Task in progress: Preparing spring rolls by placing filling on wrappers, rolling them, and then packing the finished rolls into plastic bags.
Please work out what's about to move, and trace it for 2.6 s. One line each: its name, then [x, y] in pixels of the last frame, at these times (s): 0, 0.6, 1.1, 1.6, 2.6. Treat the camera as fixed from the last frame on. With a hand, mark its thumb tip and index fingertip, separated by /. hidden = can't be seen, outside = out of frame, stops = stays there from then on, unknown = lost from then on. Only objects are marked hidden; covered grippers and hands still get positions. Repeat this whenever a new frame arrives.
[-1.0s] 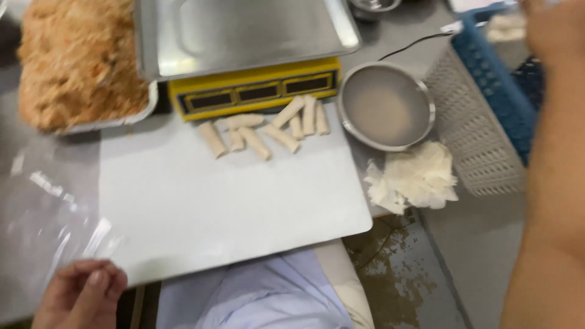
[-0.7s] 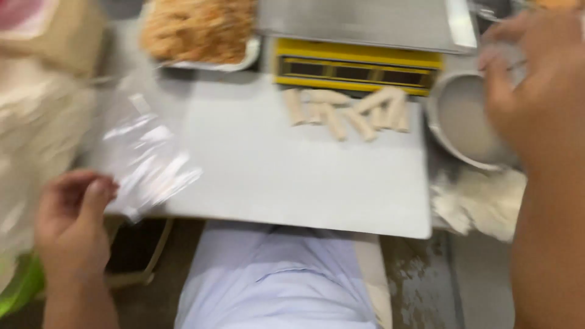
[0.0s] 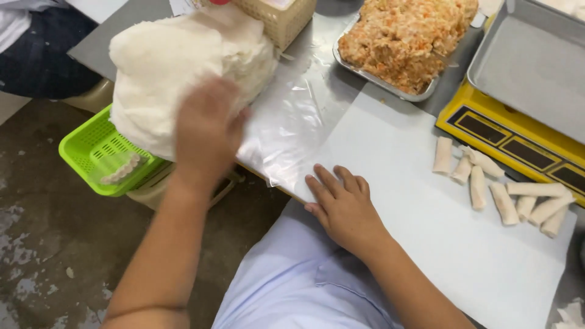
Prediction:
round white spring roll wrapper: [163, 80] [119, 82] [257, 137] [384, 187] [385, 197]
left hand: [253, 115]/[235, 92] [129, 49]/[123, 51] unknown
right hand: [306, 204]/[306, 177] [327, 212]/[325, 193] [334, 206]/[331, 189] [427, 194]/[435, 173] [396, 202]/[393, 201]

